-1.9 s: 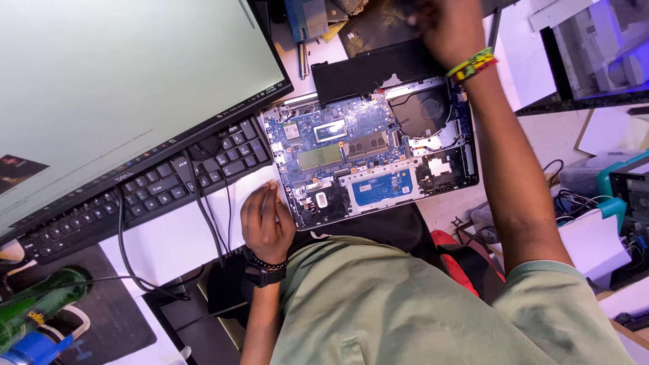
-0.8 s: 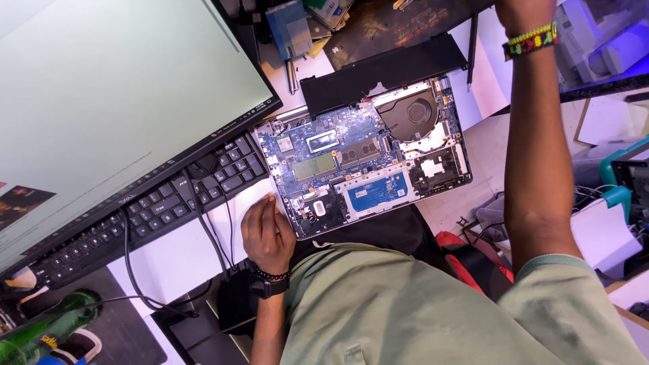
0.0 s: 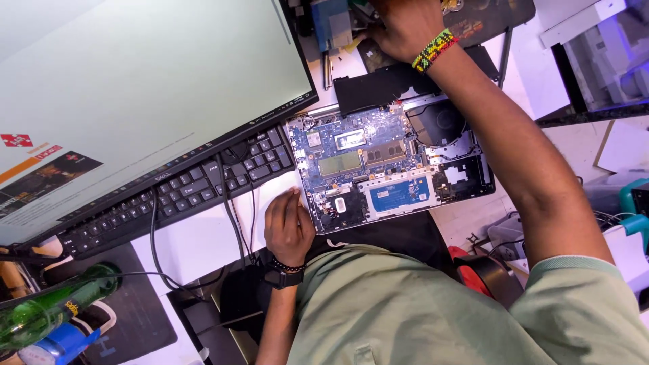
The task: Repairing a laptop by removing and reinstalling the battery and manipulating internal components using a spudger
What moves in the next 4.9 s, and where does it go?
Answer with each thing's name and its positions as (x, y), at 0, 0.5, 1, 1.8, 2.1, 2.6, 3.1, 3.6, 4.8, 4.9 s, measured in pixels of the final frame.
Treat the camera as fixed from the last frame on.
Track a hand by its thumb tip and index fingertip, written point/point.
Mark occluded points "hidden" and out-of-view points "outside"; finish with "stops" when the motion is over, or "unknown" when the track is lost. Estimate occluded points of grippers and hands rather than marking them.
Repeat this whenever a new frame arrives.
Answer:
black laptop battery: (411, 81) (416, 78) (432, 53) (471, 232) (448, 309) (444, 308) (444, 299) (443, 297) (404, 278) (401, 279)
left hand: (294, 202)/(298, 191) (295, 200)/(298, 190) (296, 202)/(299, 191) (331, 181)/(334, 164) (360, 115)/(369, 103) (367, 105)/(366, 81) (376, 101)/(371, 87) (371, 105)/(361, 97) (357, 256)/(363, 233) (350, 258)/(358, 240)

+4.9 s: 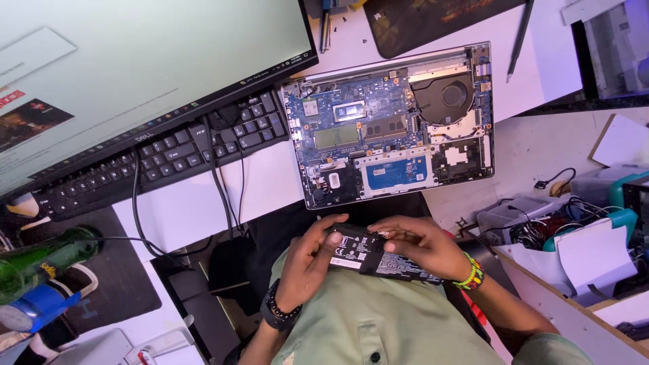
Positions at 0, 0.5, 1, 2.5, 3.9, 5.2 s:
black laptop battery: (387, 259) (399, 221) (468, 187) (445, 88) stops
left hand: (338, 235)/(347, 217) (319, 220)/(325, 200) (319, 191)/(308, 178) (324, 165)/(322, 165) (324, 162)/(319, 159) (324, 164)/(322, 153)
right hand: (384, 247)/(372, 230) (461, 208)/(458, 182) (539, 155)/(537, 175) (511, 77)/(514, 101) stops

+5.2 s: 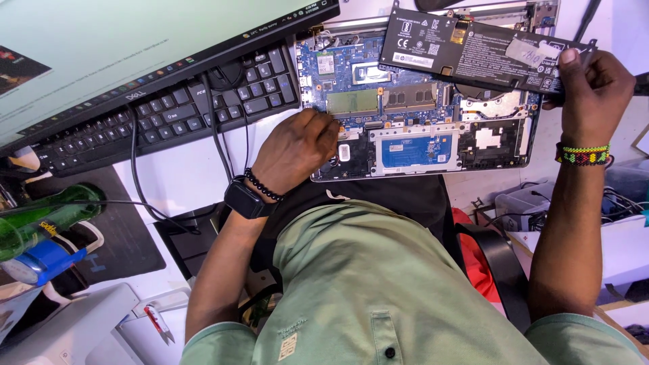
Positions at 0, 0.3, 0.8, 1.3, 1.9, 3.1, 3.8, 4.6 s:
black laptop battery: (485, 53) (484, 53) (485, 52) (432, 165) (413, 162) (408, 154) (418, 160) (425, 157)
left hand: (335, 139)/(334, 127) (335, 137)/(336, 123) (336, 135)/(333, 127) (312, 204)/(312, 167) (342, 188)/(317, 156) (334, 162)/(320, 136) (340, 140)/(338, 126) (396, 155)/(399, 142)
right hand: (564, 49)/(568, 76) (564, 48)/(571, 79) (577, 53)/(571, 70) (529, 153)/(549, 167) (483, 148)/(496, 145) (509, 132)/(508, 124) (510, 127)/(515, 125) (616, 33)/(624, 31)

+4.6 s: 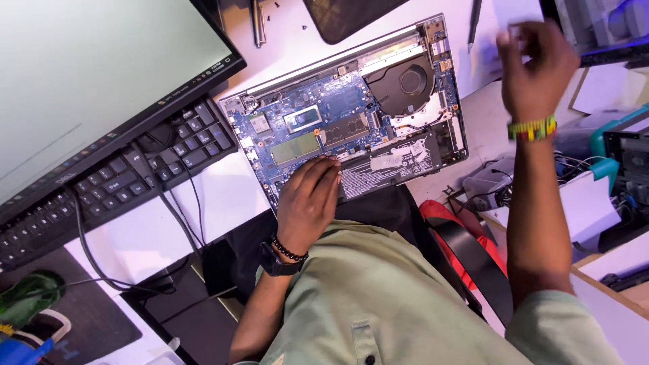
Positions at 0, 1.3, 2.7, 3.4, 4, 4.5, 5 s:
black pen-shaped spudger tool: (475, 17) (388, 79) (398, 100) (406, 84) (416, 95) (409, 90) (414, 64)
left hand: (339, 178)/(340, 165) (330, 180)/(335, 167) (373, 82)/(413, 74) (418, 83)/(396, 76) (419, 79)/(417, 63) (431, 92)/(388, 71) (354, 106)/(340, 110)
right hand: (501, 32)/(509, 29) (382, 83)/(391, 72) (395, 94)/(404, 110) (393, 78)/(401, 83) (394, 78)/(391, 76) (396, 93)/(390, 77) (399, 76)/(398, 64)

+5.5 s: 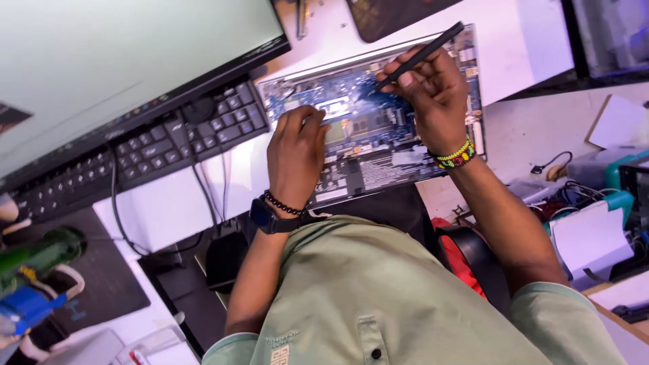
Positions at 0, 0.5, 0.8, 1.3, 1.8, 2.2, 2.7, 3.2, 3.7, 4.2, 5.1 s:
black pen-shaped spudger tool: (417, 59) (344, 62) (321, 60) (298, 75) (298, 77) (294, 81) (295, 84) (291, 93) (294, 97) (300, 84) (302, 84)
left hand: (326, 125)/(323, 112) (311, 135)/(297, 112) (315, 134)/(297, 110) (304, 131)/(295, 109) stops
right hand: (401, 74)/(404, 61) (333, 82)/(334, 65) (310, 80)/(312, 63) (290, 86)/(288, 77) (290, 86)/(287, 78) (287, 88)/(283, 82) (287, 88)/(286, 86) (285, 95)/(281, 94) (287, 96)/(281, 96) (290, 89)/(288, 83) (292, 90)/(291, 84)

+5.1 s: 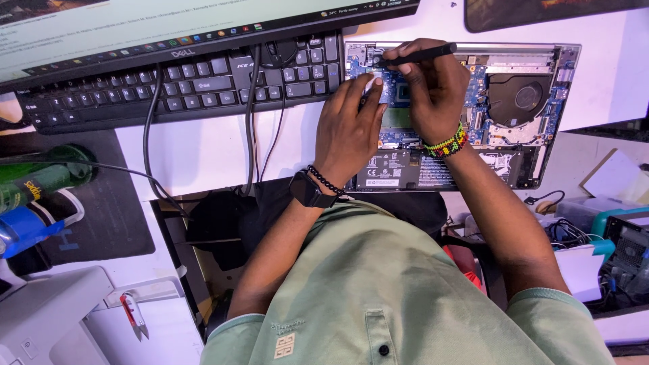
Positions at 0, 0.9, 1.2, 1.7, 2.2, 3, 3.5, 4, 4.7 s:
black pen-shaped spudger tool: (417, 56) (429, 61) (430, 63) (431, 59) (433, 56) (433, 53) (434, 51) (433, 54) (390, 47)
left hand: (383, 105)/(380, 81) (379, 88)/(375, 82) (381, 87)/(374, 80) (381, 86)/(375, 78) (381, 85)/(376, 79) (378, 85)/(380, 75) (380, 87)/(380, 76) (380, 87)/(381, 74) (374, 87)/(377, 77)
right hand: (403, 59)/(402, 52) (409, 64)/(417, 59) (410, 66)/(418, 59) (407, 63)/(422, 59) (406, 61)/(422, 58) (408, 59)/(421, 55) (409, 56)/(424, 51) (409, 58)/(423, 52) (376, 50)/(382, 50)

